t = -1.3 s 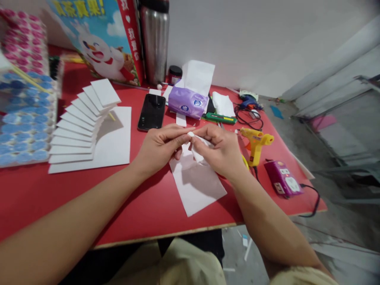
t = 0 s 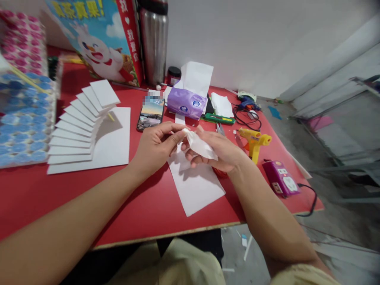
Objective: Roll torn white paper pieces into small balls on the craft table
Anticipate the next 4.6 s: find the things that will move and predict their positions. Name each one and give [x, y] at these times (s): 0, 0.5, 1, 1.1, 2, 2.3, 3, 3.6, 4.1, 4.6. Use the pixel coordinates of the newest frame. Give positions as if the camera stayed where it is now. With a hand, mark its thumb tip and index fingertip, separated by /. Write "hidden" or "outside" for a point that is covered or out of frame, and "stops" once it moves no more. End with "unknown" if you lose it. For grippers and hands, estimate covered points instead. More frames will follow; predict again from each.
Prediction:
white tissue piece: [200, 145] [203, 145] [202, 148] [201, 149] [190, 135] [190, 134] [191, 138] [206, 148] [195, 140] [189, 136]
left hand: [189, 132]/[190, 132] [190, 134]/[192, 135] [191, 135]/[191, 137] [189, 134]/[191, 136] [190, 136]/[193, 133] [190, 140]/[196, 133] [193, 138]/[198, 137] [191, 137]/[197, 137] [191, 135]/[193, 133] [192, 137]/[190, 134]
right hand: [194, 125]/[185, 139] [192, 130]/[192, 138] [195, 128]/[187, 141] [193, 133]/[188, 141] [189, 133]/[191, 141] [191, 134]/[194, 141] [192, 139]/[194, 145] [197, 125]/[189, 139] [190, 139]/[190, 146] [191, 139]/[188, 144]

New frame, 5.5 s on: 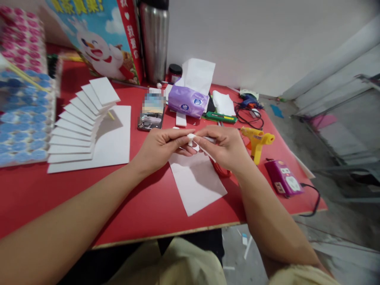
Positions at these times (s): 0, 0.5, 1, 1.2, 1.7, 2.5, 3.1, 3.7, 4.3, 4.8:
white tissue piece: [192, 139] [194, 139] [191, 140] [190, 140] [199, 152] [192, 138] [191, 135] [198, 142] [192, 136] [189, 136]
left hand: [197, 138]/[199, 133] [193, 136]/[195, 136] [195, 141]/[193, 138] [194, 141]/[192, 138] [193, 143]/[195, 140] [191, 139]/[196, 138] [192, 135]/[190, 134] [190, 138]/[195, 136] [194, 137]/[192, 136] [194, 136]/[191, 137]
right hand: [195, 138]/[193, 144] [192, 139]/[191, 145] [194, 142]/[192, 147] [194, 141]/[191, 147] [192, 139]/[191, 141] [190, 141]/[189, 142] [192, 135]/[192, 136] [197, 130]/[193, 134] [189, 136]/[196, 140] [191, 136]/[194, 140]

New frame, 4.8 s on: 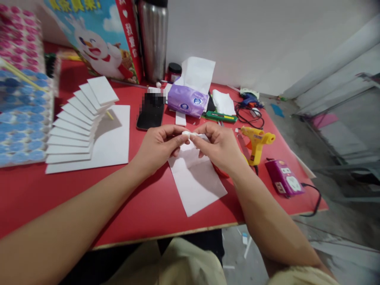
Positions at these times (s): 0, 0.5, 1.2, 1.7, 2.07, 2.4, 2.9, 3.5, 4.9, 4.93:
white tissue piece: [188, 135] [188, 137] [197, 141] [198, 143] [187, 138] [188, 136] [186, 140] [189, 139] stops
left hand: [194, 135]/[190, 137] [194, 140]/[190, 138] [192, 140]/[192, 134] [191, 142]/[195, 135] [192, 141]/[192, 135] [193, 138]/[191, 133] [195, 146]/[187, 142] [192, 143]/[196, 140] [187, 139]/[193, 137] [187, 139]/[193, 137]
right hand: [190, 135]/[194, 140] [191, 139]/[192, 144] [196, 127]/[193, 135] [195, 133]/[194, 143] [187, 137]/[193, 148] [191, 137]/[189, 142] [192, 142]/[187, 149] [192, 141]/[191, 148] [194, 134]/[193, 143] [193, 135]/[192, 143]

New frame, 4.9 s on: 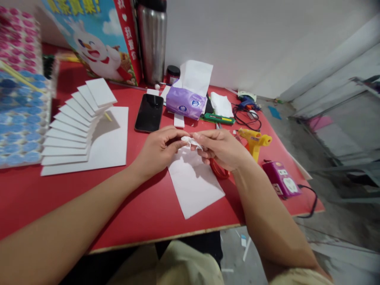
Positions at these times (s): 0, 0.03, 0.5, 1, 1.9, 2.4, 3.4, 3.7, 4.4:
left hand: [185, 141]/[192, 139] [185, 141]/[191, 139] [189, 139]/[190, 138] [192, 141]/[191, 135] [190, 142]/[190, 138] [191, 137]/[187, 143] [193, 138]/[189, 145] [195, 140]/[188, 150] [192, 139]/[189, 145]
right hand: [192, 136]/[191, 145] [191, 137]/[190, 145] [191, 138]/[194, 140] [191, 140]/[192, 142] [189, 141]/[190, 141] [198, 131]/[202, 132] [194, 140]/[195, 132] [193, 143]/[194, 137] [203, 126]/[201, 125]

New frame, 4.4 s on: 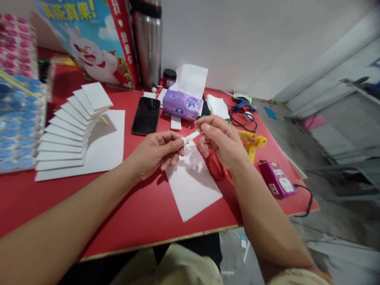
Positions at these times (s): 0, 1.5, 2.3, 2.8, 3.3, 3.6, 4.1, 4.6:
white tissue piece: [189, 138] [185, 142] [193, 145] [185, 136] [188, 142] [185, 142] [190, 145] [186, 144]
left hand: [188, 141]/[185, 147] [180, 144]/[193, 140] [186, 145]/[192, 140] [186, 139]/[185, 138] [190, 147]/[186, 143] [189, 146]/[186, 145] [187, 147]/[190, 143] [190, 149]/[188, 145]
right hand: [199, 128]/[197, 128] [189, 141]/[192, 142] [191, 139]/[195, 143] [191, 134]/[196, 145] [188, 144]/[189, 141] [192, 143]/[190, 146] [191, 134]/[196, 139] [187, 145]/[192, 145]

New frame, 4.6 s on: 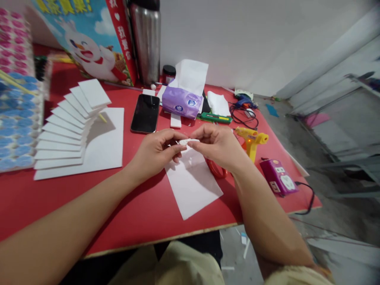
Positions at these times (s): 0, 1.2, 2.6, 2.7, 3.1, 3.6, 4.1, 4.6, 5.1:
white tissue piece: [186, 142] [183, 141] [184, 142] [182, 141] [180, 143] [182, 141] [183, 143] [179, 132] [177, 128]
yellow hot glue gun: [252, 140] [252, 140] [252, 140] [252, 140] [252, 140] [252, 140] [252, 140] [252, 140] [263, 139]
left hand: [190, 147]/[189, 143] [189, 146]/[185, 142] [186, 140]/[187, 141] [186, 142]/[186, 140] [187, 143]/[184, 141] [189, 145]/[187, 138] [187, 141]/[185, 142] [183, 131]/[180, 129] [176, 126]/[175, 124]
right hand: [187, 143]/[192, 142] [186, 140]/[190, 144] [183, 141]/[188, 145] [180, 142]/[185, 144] [178, 145]/[182, 147] [183, 140]/[186, 143] [213, 129]/[219, 142] [248, 151]/[253, 156] [249, 144]/[248, 147]

